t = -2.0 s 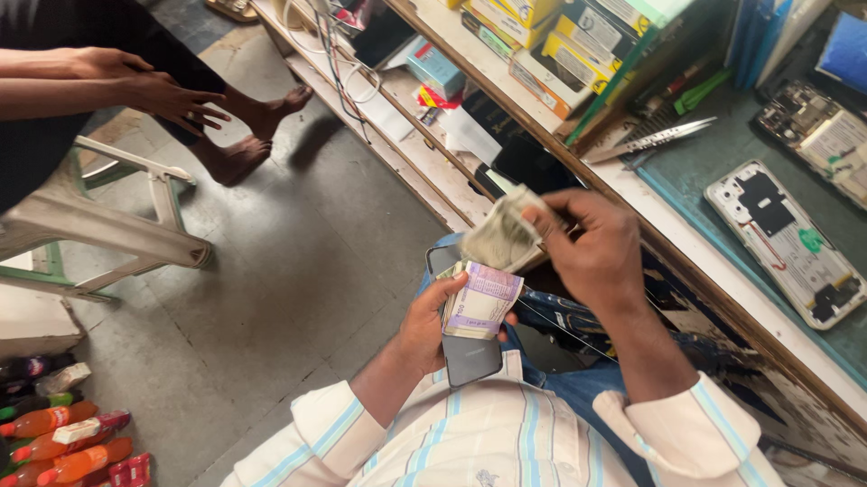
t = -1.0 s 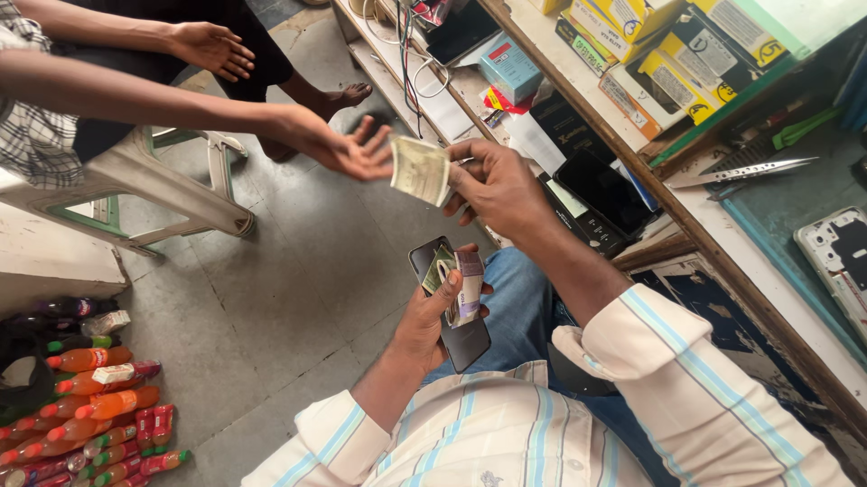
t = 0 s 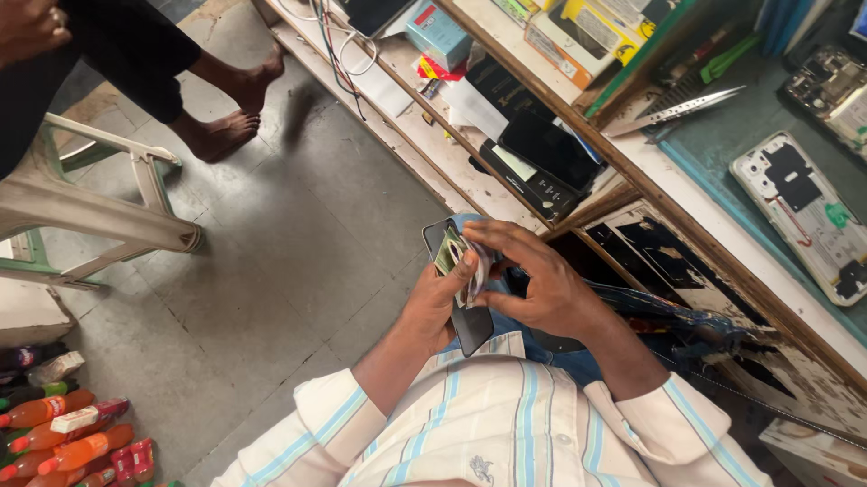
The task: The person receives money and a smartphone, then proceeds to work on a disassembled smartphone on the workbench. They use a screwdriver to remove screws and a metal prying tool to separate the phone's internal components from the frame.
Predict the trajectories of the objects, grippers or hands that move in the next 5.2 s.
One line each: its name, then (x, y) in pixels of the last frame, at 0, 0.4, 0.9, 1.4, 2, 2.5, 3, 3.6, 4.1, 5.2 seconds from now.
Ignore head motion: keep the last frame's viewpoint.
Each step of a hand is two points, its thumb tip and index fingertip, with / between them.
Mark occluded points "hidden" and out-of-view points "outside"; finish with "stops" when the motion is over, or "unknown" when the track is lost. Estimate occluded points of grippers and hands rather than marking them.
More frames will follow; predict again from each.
folded bundle of banknotes: (462, 264) (475, 269) (488, 268) (480, 271) (485, 270) (509, 256) hidden hidden hidden hidden
dark grey phone back cover: (461, 298) (462, 302) (463, 304) (463, 300) (465, 300) (470, 294) (431, 232) (468, 212) (514, 243) (675, 338)
left hand: (464, 259)/(484, 248) (465, 252)/(482, 247) (467, 249)/(484, 252) (448, 240)/(487, 255) (460, 243)/(492, 259) (479, 249)/(495, 248) (444, 182)/(467, 186) (485, 163)/(507, 175) (513, 179)/(547, 208) (651, 343)/(648, 344)
right hand: (481, 297)/(466, 228) (488, 296)/(482, 233) (518, 283)/(500, 233) (478, 299)/(486, 238) (474, 302)/(494, 241) (502, 270)/(505, 260) (516, 377)/(503, 364) (408, 422)/(419, 409) (406, 439)/(411, 416) (681, 389)/(682, 361)

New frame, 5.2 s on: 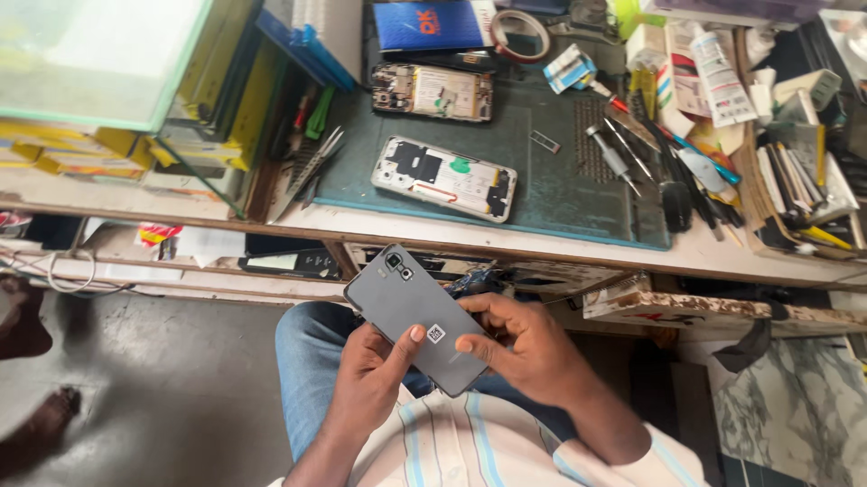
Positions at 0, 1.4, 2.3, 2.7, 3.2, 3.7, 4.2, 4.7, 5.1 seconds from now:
dark grey phone back cover: (417, 321) (562, 139) (560, 129) stops
grey precision screwdriver: (614, 161) hidden hidden hidden hidden (506, 148) (503, 158) stops
left hand: (419, 329)/(431, 323) (552, 143)/(560, 142) (396, 177)/(387, 141) (419, 202)/(396, 113) (417, 210)/(392, 104) (411, 187)/(401, 147) (454, 153)/(449, 165) (455, 152)/(455, 165) (455, 144)/(454, 162)
right hand: (462, 345)/(456, 319) (605, 139)/(620, 134) (557, 125)/(562, 114) (605, 152)/(612, 137) (643, 124)/(650, 91) (500, 159)/(494, 142) (500, 167)/(501, 150) stops

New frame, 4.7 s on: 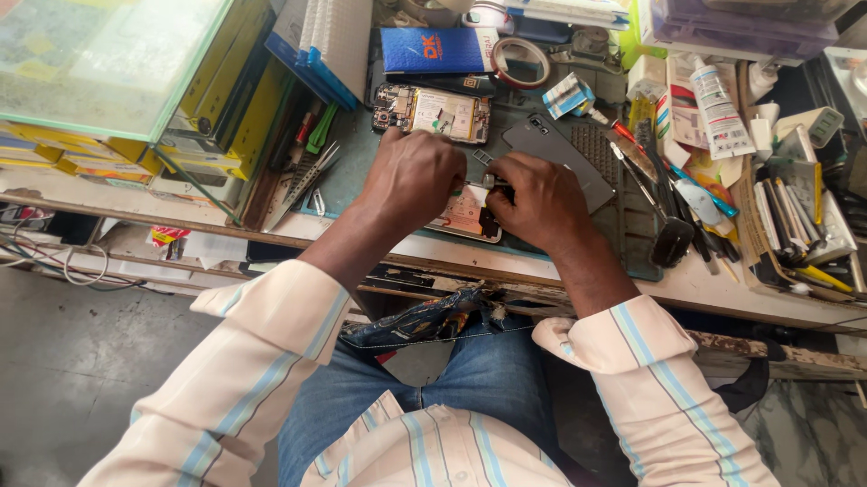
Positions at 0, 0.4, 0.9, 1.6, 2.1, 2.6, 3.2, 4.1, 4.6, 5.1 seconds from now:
grey precision screwdriver: (494, 183) (495, 182) (494, 182) (493, 183) (495, 182) (496, 185) (495, 185) (557, 167) (512, 163) (501, 166)
left hand: (449, 175)/(449, 187) (450, 167)/(449, 184) (445, 165)/(442, 172) (462, 168)/(448, 175) (449, 181)/(445, 174) (405, 154)/(401, 152) (333, 95)/(323, 99) (264, 345)/(256, 331) (234, 334)/(223, 334) (342, 250)/(327, 236)
right hand: (494, 192)/(494, 174) (493, 193)/(493, 172) (495, 191)/(495, 175) (492, 194)/(494, 176) (494, 194)/(493, 173) (490, 194)/(480, 180) (491, 195)/(478, 179) (582, 131)/(533, 145) (486, 165)/(487, 151) (475, 172)/(475, 169)

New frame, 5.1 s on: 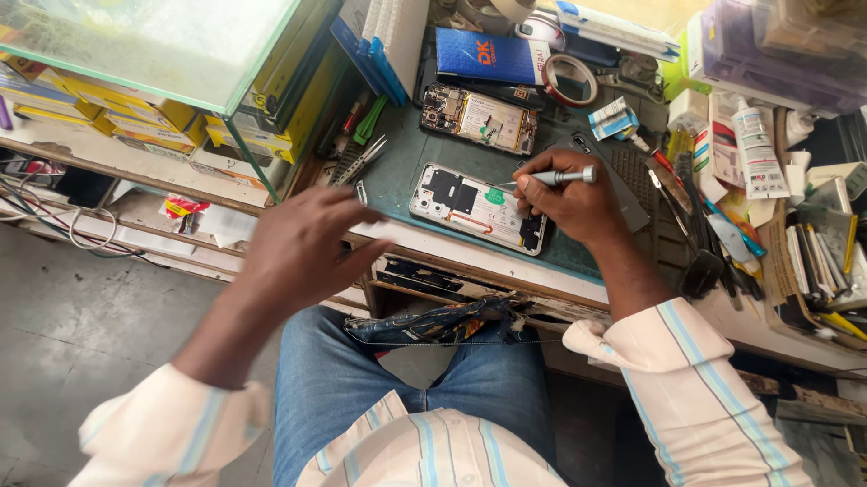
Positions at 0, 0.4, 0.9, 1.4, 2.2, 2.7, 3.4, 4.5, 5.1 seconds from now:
left hand: (389, 245)/(373, 229) (443, 234)/(414, 181) (443, 236)/(413, 186) stops

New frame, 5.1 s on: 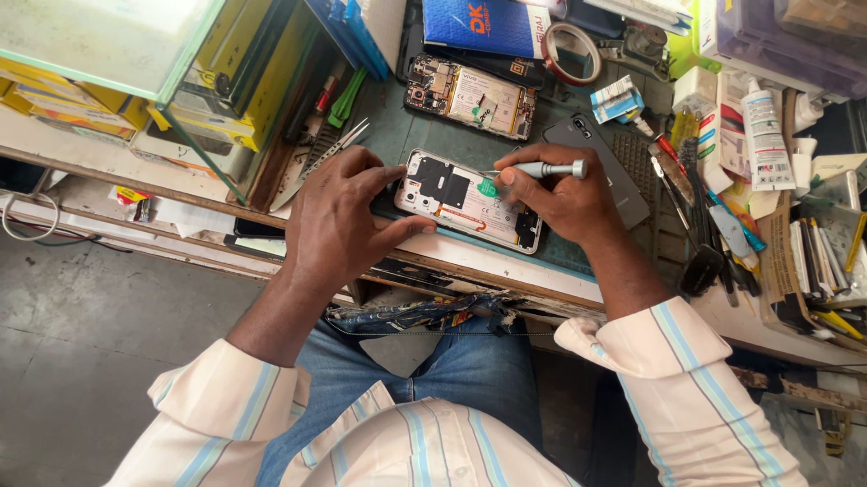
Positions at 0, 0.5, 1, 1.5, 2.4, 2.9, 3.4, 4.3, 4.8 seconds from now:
grey precision screwdriver: (536, 169) (538, 167) (535, 166) (532, 167) (540, 165) (537, 165) (538, 164) (584, 150) (598, 152)
left hand: (430, 231)/(395, 174) (431, 231)/(396, 174) (432, 229)/(395, 174) (431, 228)/(396, 171) (431, 228)/(396, 173) (432, 228)/(397, 171) (432, 229)/(395, 172) (484, 154)/(482, 165) (476, 151)/(477, 147)
right hand: (506, 177)/(502, 167) (511, 174)/(504, 167) (510, 174)/(503, 164) (507, 175)/(503, 169) (509, 171)/(505, 164) (509, 174)/(505, 169) (511, 171)/(506, 166) (558, 144)/(556, 136) (574, 141)/(573, 135)

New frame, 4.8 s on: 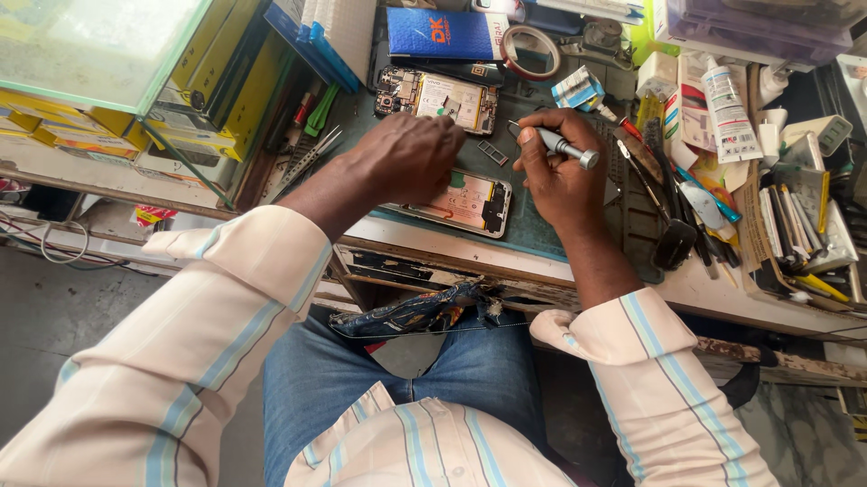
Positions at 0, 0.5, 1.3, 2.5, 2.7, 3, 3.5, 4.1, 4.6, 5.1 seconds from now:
grey precision screwdriver: (555, 142) (555, 141) (531, 335) (617, 189) stops
thin metal prying tool: (639, 174) (639, 174) (639, 174) (639, 174) (647, 179) (680, 186) (792, 159) (592, 274) (553, 300) (545, 292)
left hand: (441, 151)/(443, 148) (389, 328)/(386, 324) (453, 319)/(444, 313) (434, 231)/(421, 139) (434, 229)/(422, 140) (432, 227)/(418, 141) (431, 227)/(418, 144) (434, 231)/(420, 147) (436, 232)/(418, 149) (434, 236)/(418, 155)
right hand: (524, 132)/(524, 127) (525, 126)/(527, 124) (510, 336)/(499, 324) (624, 195)/(639, 165) (658, 207)/(673, 206) (675, 199)/(683, 191) (780, 148)/(797, 151) (556, 243)/(572, 236) (527, 262)/(526, 246) (521, 257)/(521, 240)

